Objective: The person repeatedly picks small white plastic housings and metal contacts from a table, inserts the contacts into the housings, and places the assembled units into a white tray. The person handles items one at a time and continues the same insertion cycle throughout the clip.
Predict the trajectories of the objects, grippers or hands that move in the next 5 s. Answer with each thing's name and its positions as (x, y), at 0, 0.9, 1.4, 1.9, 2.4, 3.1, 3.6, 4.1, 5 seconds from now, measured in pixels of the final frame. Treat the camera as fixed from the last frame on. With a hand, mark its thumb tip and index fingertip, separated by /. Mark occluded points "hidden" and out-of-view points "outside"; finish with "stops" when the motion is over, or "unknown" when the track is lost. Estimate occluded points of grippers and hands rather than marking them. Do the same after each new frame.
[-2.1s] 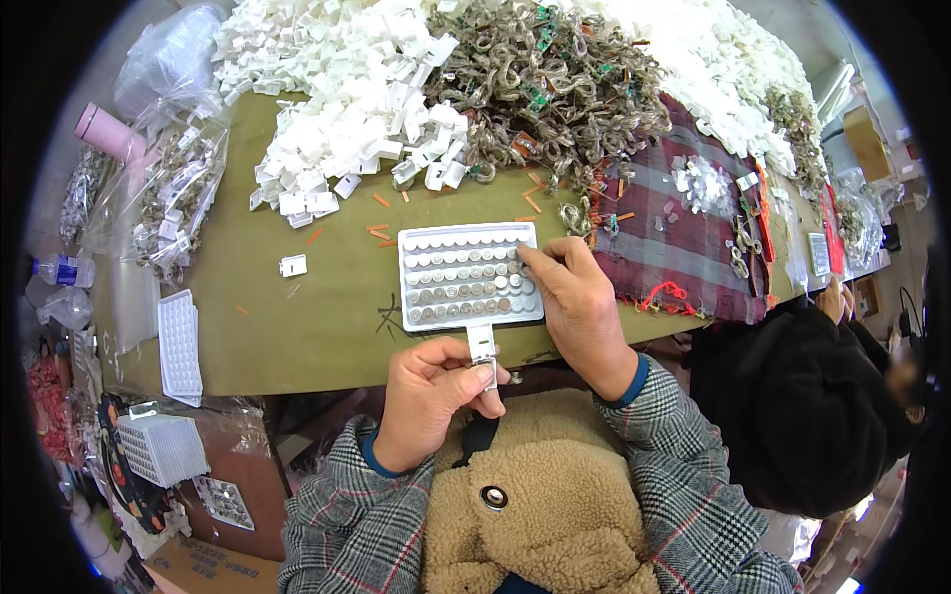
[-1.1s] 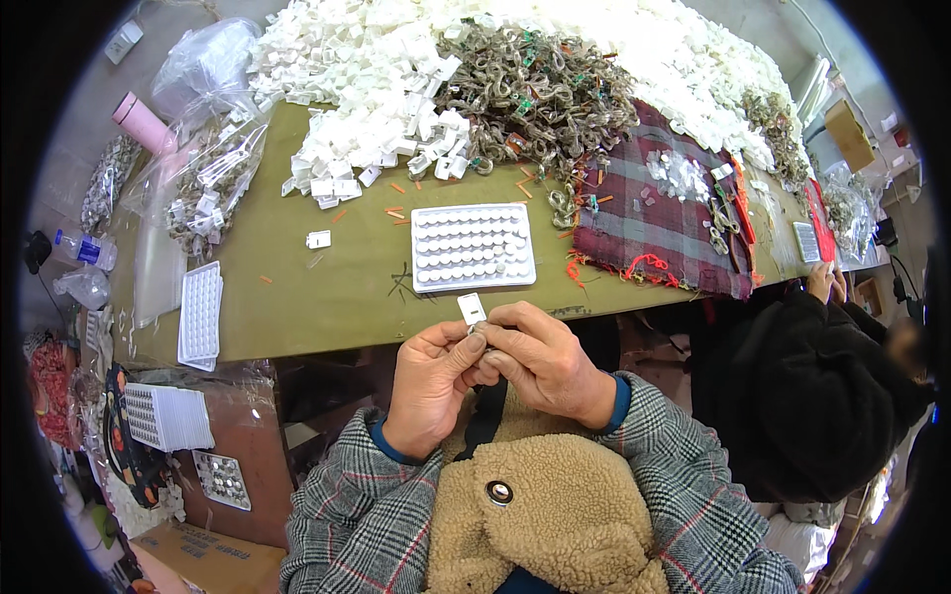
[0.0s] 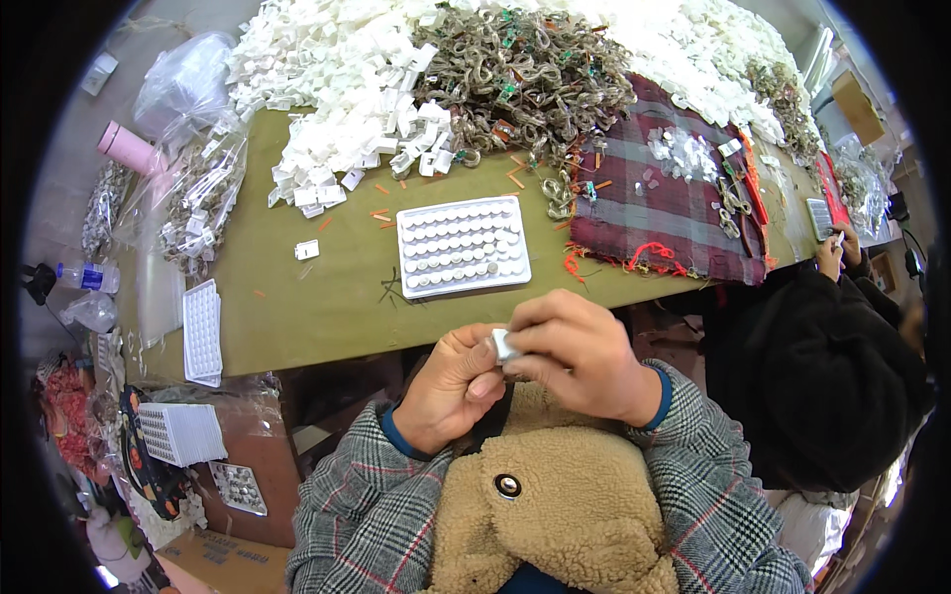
white plastic housing: (504, 346) (536, 340) (512, 321) (496, 339) (506, 334) (490, 353) (501, 321) (437, 312) (332, 298)
coiled wire with green circuit board: hidden hidden hidden hidden hidden (588, 176) (540, 309) (518, 310) (608, 269)
left hand: (490, 337)/(514, 337) (522, 320)/(536, 325) (489, 314)/(513, 301) (476, 335)/(497, 316) (486, 330)/(506, 315) (490, 320)/(501, 341) (529, 316)/(538, 286) (516, 330)/(510, 326) (372, 272)/(384, 264)
right hand: (509, 360)/(519, 340) (642, 204)/(643, 199) (584, 256)/(578, 256) (524, 330)/(519, 321) (525, 332)/(528, 317) (598, 181)/(603, 170) (561, 312)/(546, 284) (531, 322)/(523, 309) (616, 262)/(608, 262)

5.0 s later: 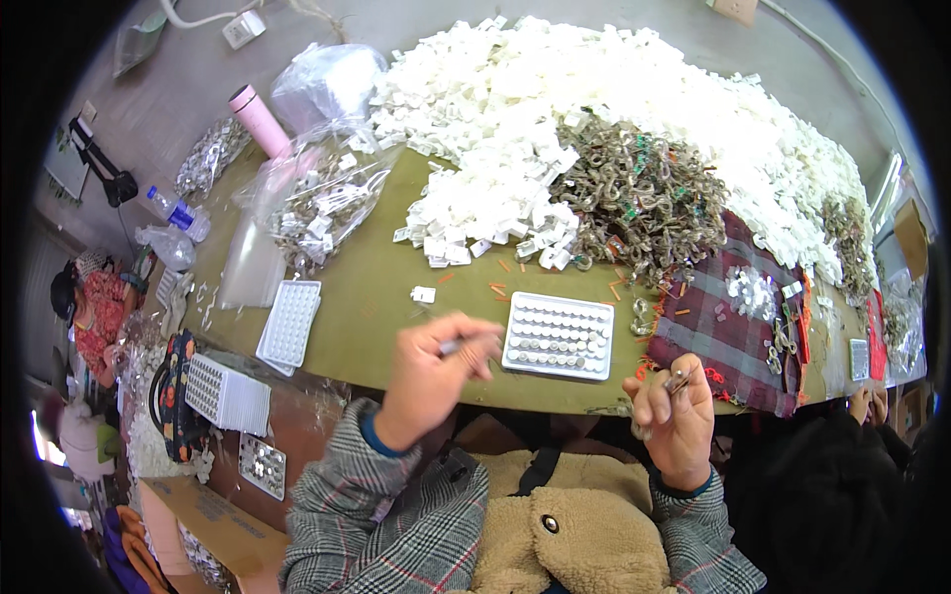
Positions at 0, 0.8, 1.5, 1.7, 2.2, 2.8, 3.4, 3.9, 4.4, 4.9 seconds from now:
white plastic housing: hidden (528, 250) (546, 384) (547, 386) (552, 381) (539, 414) (548, 393) (557, 401) (563, 400) (559, 391)
coiled wire with green circuit board: (672, 386) (657, 391) (558, 393) (554, 405) (554, 400) (505, 370) hidden hidden hidden hidden
left hand: (490, 338)/(501, 335) (543, 262)/(532, 249) (535, 391)/(546, 379) (533, 393)/(548, 385) (541, 390)/(551, 379) (554, 426)/(542, 403) (532, 395)/(551, 393) (547, 410)/(556, 407) (552, 407)/(563, 398) (549, 401)/(560, 393)
right hand: (680, 382)/(673, 380) (659, 384)/(661, 378) (565, 400)/(563, 398) (565, 412)/(567, 406) (563, 419)/(563, 392) (571, 422)/(576, 415) (582, 412)/(580, 399) (618, 364)/(618, 353) (615, 337)/(621, 328) (609, 347)/(606, 329)

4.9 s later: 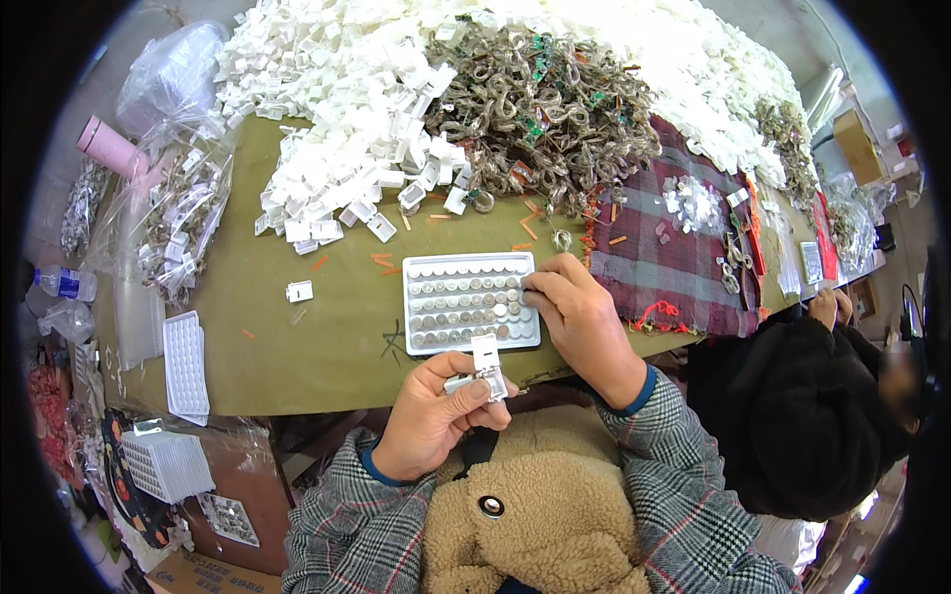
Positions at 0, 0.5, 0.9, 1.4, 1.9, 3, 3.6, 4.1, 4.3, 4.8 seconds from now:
white plastic housing: (487, 367) (488, 373) (490, 359) (490, 377) (479, 376) (472, 371) (498, 389) (508, 394) (531, 399) (543, 387)
left hand: (477, 383)/(489, 369) (477, 386)/(488, 373) (474, 380)/(491, 356) (470, 396)/(490, 374) (480, 387)/(486, 379) (461, 393)/(480, 383) (497, 406)/(505, 394) (491, 379)/(511, 387) (523, 380)/(529, 394) (538, 380)/(541, 373)
right hand: (535, 297)/(528, 278) (538, 300)/(531, 281) (527, 362)/(523, 348) (517, 399)/(501, 378) (534, 307)/(529, 288) (491, 410)/(489, 398) (494, 393)/(495, 379) (519, 420)/(532, 403) (543, 424)/(554, 411) (671, 255)/(666, 242)

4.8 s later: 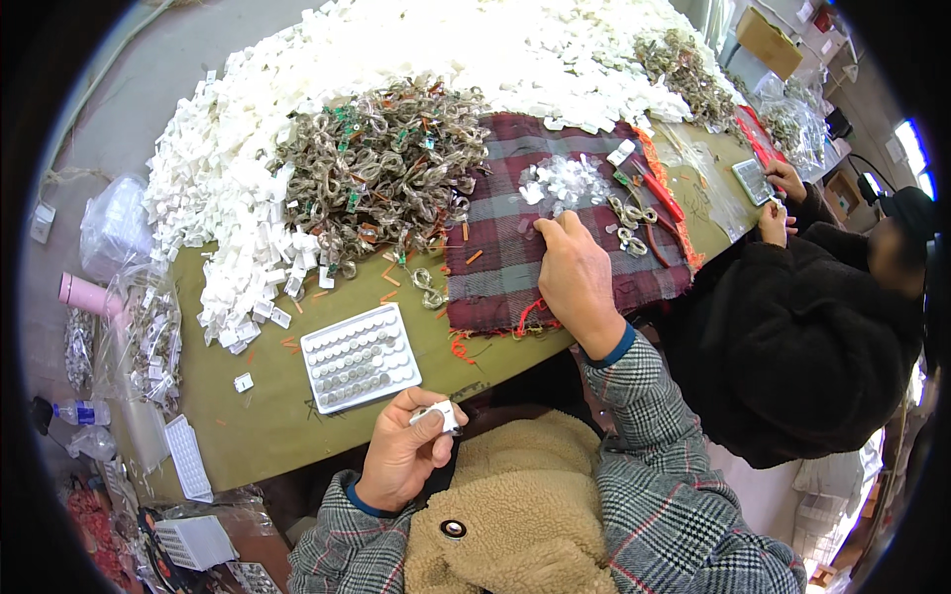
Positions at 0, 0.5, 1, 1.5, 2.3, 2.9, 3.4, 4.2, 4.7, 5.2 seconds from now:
white plastic housing: (443, 416) (448, 421) (436, 438) (412, 459) (412, 438) (386, 447) (385, 465) hidden hidden hidden
coiled wire with green circuit board: hidden hidden hidden hidden hidden hidden (430, 235) (389, 426) (387, 429) (479, 332)
left hand: (433, 411)/(440, 402) (435, 416)/(444, 404) (414, 434)/(434, 420) (388, 456)/(407, 441) (397, 438)/(411, 424) (388, 441)/(402, 429) (380, 431)/(383, 452) (357, 421)/(373, 400) (398, 439)/(389, 427) (269, 330)/(270, 319)
right hand: (555, 244)/(545, 234) (519, 247)/(522, 246) (527, 235)/(530, 230) (438, 456)/(405, 451) (432, 432)/(428, 430) (415, 261)/(430, 255) (449, 235)/(457, 247) (419, 428)/(426, 431) (395, 441)/(389, 429) (487, 323)/(484, 324)

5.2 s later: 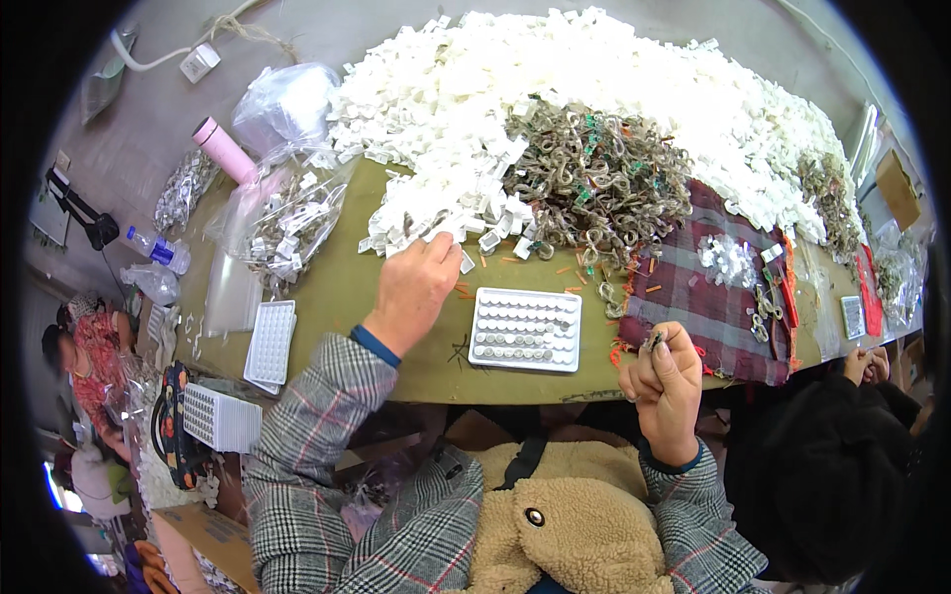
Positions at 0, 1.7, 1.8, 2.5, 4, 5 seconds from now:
white plastic housing: hidden (409, 265) (408, 262) (519, 421) (499, 409) (528, 408)
coiled wire with green circuit board: (652, 346) (531, 292) (531, 295) (551, 427) (501, 378) hidden
left hand: (444, 267)/(450, 258) (438, 269)/(430, 263) (430, 259)/(421, 252) (506, 419)/(520, 423) (513, 419)/(503, 401) (517, 422)/(524, 415)
right hand: (663, 341)/(657, 342) (532, 246)/(520, 256) (532, 245)/(520, 256) (553, 393)/(541, 393) (544, 428)/(543, 417) (536, 431)/(545, 422)

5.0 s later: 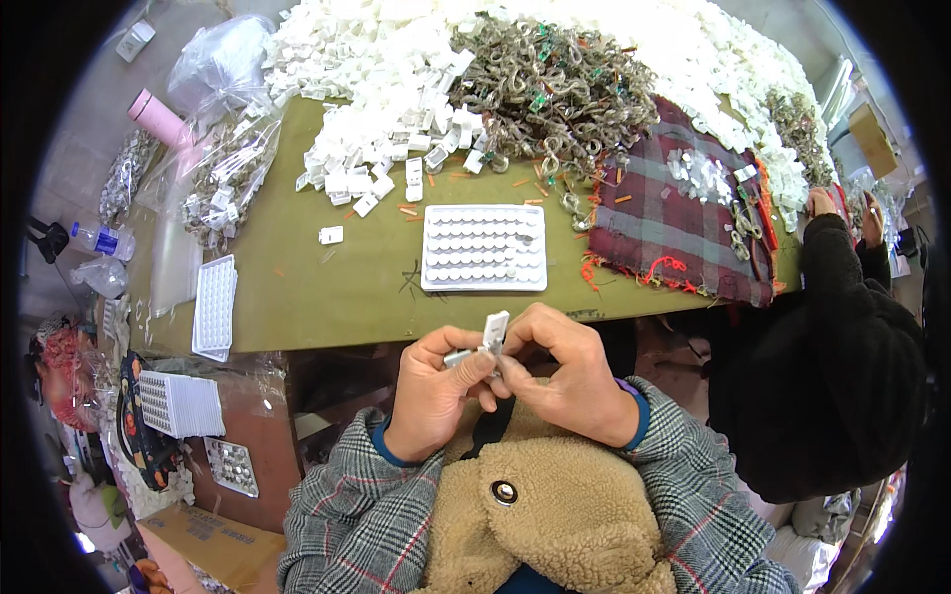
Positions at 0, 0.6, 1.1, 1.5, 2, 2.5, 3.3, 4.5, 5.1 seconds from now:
white plastic housing: (495, 336) (482, 320) (475, 305) (480, 304) (485, 318) (471, 320) (483, 304) (484, 338) (550, 355)
coiled wire with green circuit board: hidden (507, 344) (502, 325) (506, 330) (506, 351) (501, 340) hidden hidden hidden
left hand: (485, 354)/(491, 345) (466, 330)/(478, 319) (456, 314)/(473, 298) (456, 316)/(477, 298) (462, 329)/(480, 316) (468, 325)/(472, 320) (469, 329)/(482, 313) (468, 326)/(494, 326) (531, 332)/(544, 335)
right hand: (507, 362)/(517, 350) (533, 248)/(534, 231) (537, 251)/(524, 232) (514, 299)/(512, 285) (501, 332)/(489, 306) (548, 228)/(541, 211) (492, 326)/(495, 312) (491, 359)/(483, 331) (583, 356)/(594, 332)

